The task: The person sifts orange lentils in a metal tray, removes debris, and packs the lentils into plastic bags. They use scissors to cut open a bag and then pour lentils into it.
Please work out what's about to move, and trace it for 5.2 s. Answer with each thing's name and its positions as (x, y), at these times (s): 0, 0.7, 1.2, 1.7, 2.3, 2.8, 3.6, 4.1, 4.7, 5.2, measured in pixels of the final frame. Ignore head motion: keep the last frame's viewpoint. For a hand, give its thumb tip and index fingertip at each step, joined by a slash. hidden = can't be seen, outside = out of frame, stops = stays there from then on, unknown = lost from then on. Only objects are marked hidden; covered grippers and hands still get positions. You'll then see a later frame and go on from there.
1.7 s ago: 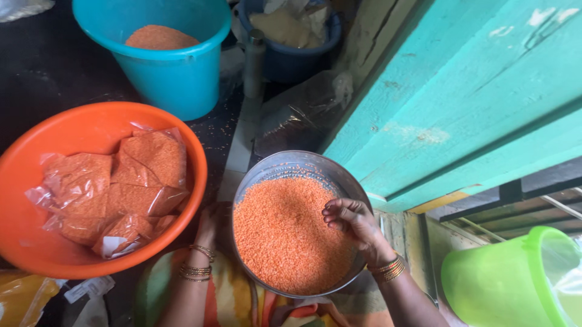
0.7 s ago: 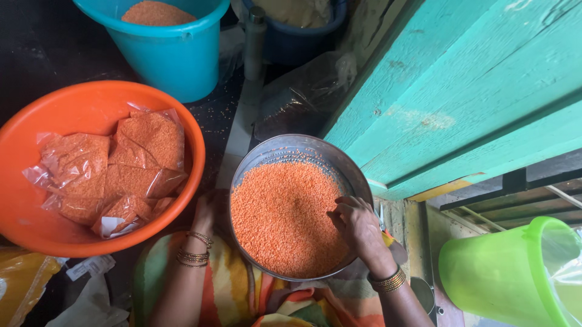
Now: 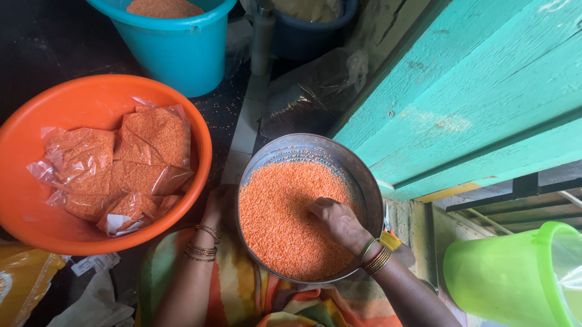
left hand: (235, 189)/(238, 189) (235, 189)/(238, 189) (235, 187)/(238, 188) (231, 183)/(239, 179) (241, 186)/(247, 170) stops
right hand: (313, 217)/(310, 210) (389, 205)/(389, 199) (344, 244)/(328, 229) (332, 202)/(324, 180) (317, 241)/(300, 231) (333, 268)/(324, 269) (344, 190)/(341, 186) (328, 203)/(316, 199) (301, 174)/(304, 142) (314, 262)/(292, 255)

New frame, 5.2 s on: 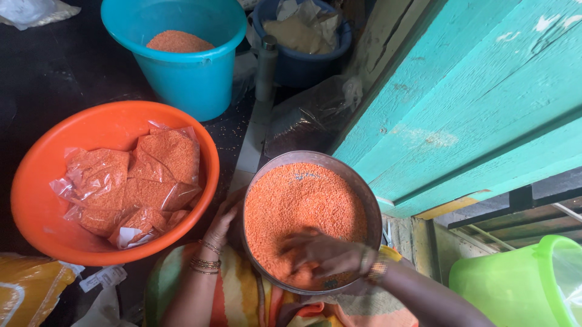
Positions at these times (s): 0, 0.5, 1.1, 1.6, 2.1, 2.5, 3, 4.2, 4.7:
right hand: (313, 278)/(292, 271) (305, 219)/(303, 193) (348, 219)/(340, 203) (264, 252)/(251, 223) (353, 210)/(347, 197) (307, 270)/(288, 257) (354, 263)/(350, 267) (320, 292)/(305, 289) (326, 205)/(316, 190)

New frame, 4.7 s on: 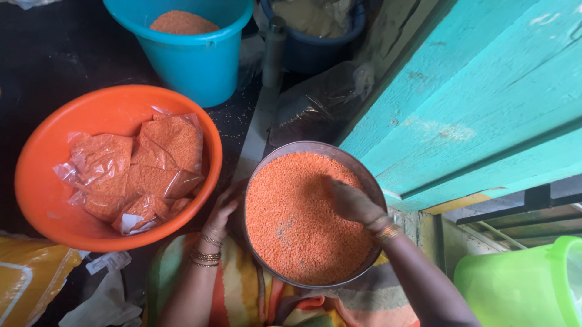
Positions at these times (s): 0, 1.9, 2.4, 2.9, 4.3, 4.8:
round metal sieve: (316, 214) outside outside outside (340, 221) (340, 221)
left hand: (242, 198)/(249, 179) (221, 28)/(210, 13) outside outside (224, 192)/(219, 190) (200, 153)/(198, 151)

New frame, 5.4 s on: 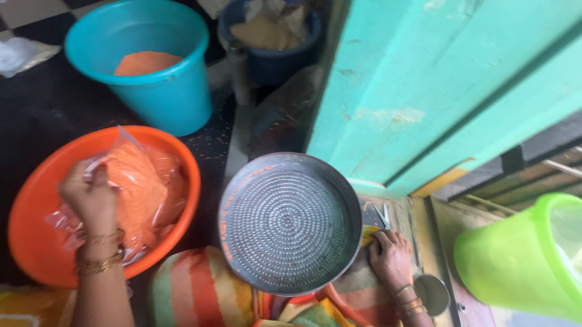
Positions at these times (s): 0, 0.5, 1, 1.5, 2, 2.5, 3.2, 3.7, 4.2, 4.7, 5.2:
clear plastic lentil bag: (132, 186) (260, 192) (261, 218) (261, 216) (263, 212) (253, 218) (258, 217) (258, 220) (254, 218) (252, 219) (251, 223)
orange-handled scissors: (384, 221) (386, 224) (386, 226) (404, 238) (422, 219) (323, 284) (276, 294) (250, 285) (244, 278) (242, 277) (238, 274)
left hand: (104, 168)/(105, 163) (217, 168)/(224, 163) (226, 200)/(219, 190) (212, 230)/(210, 239) (234, 201)/(222, 199) (212, 200)/(213, 203) (223, 250)/(217, 259) (230, 259)/(225, 269) (228, 259)/(228, 263) (226, 260)/(231, 260) (223, 261)/(230, 260)
right hand: (375, 242)/(374, 236) (397, 237)/(394, 231) (386, 229)/(394, 240) (403, 243)/(405, 240) (428, 249)/(412, 234) (307, 316)/(293, 305) (276, 325)/(263, 325) (254, 325)/outside (246, 312)/outside (241, 308)/outside (240, 300)/outside

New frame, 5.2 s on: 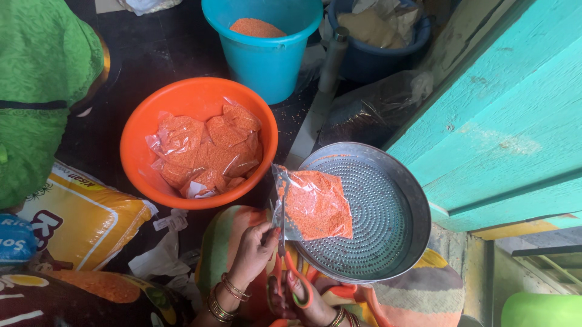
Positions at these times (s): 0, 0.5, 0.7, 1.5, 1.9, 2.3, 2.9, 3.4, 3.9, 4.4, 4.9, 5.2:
clear plastic lentil bag: (314, 204) (313, 206) (316, 208) (314, 211) (313, 212) (310, 213) (314, 212) (316, 214) (316, 214) (317, 214) stops
orange-handled scissors: (282, 248) (282, 243) (289, 236) (280, 223) (279, 221) (277, 217) (281, 213) (283, 212) (282, 208) (282, 205) (319, 218) (472, 225)
thin clear plastic strip: hidden hidden hidden hidden hidden hidden hidden hidden hidden hidden (241, 231) (223, 227)
left hand: (281, 230)/(286, 232) (279, 232)/(286, 230) (283, 238)/(286, 242) (279, 243)/(284, 244) (280, 247)/(279, 253) (280, 247)/(276, 253) (285, 255)/(283, 250) (287, 265)/(282, 260) (289, 264)/(282, 263) (291, 278)/(282, 282) (254, 258)/(250, 264) (229, 250)/(213, 254)
right hand: (291, 272)/(277, 294) (294, 265)/(280, 289) (298, 257)/(277, 278) (292, 234)/(270, 247) (292, 227)/(270, 241) (289, 224)/(266, 238) (290, 222)/(267, 227) (291, 219)/(268, 228) (294, 219)/(268, 238) (298, 217)/(269, 230) (326, 228)/(304, 231) (432, 236)/(427, 224)

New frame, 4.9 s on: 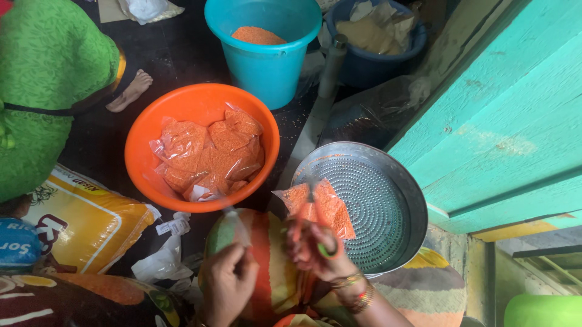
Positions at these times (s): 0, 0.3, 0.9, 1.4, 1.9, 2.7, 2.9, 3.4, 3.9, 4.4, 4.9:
clear plastic lentil bag: (316, 209) (316, 209) (315, 217) (321, 216) (395, 212) (393, 242) (392, 242) (399, 248) (385, 234) (402, 219) (400, 225)
orange-handled scissors: (312, 209) (457, 217) (473, 262) (471, 275) (471, 275) hidden hidden hidden hidden hidden hidden
thin clear plastic strip: (238, 227) (221, 225) hidden hidden hidden hidden hidden hidden hidden hidden hidden
left hand: (251, 253)/(246, 260) (227, 247)/(211, 251) (280, 214)/(275, 206) (295, 196)/(290, 194) (398, 203)/(398, 202) (332, 220)/(333, 215) (345, 232)/(344, 204) (370, 230)/(379, 205) (349, 209)/(352, 205) (346, 199)/(349, 194) (351, 208)/(355, 200)
right hand: (321, 225)/(300, 228) (424, 234)/(420, 223) (453, 277)/(475, 278) (463, 254)/(464, 249) (410, 249)/(403, 221) (415, 243)/(428, 216) (409, 241)/(419, 213) (437, 275)/(442, 242) (438, 267)/(441, 259) (452, 247)/(468, 236) (447, 241)/(455, 234)

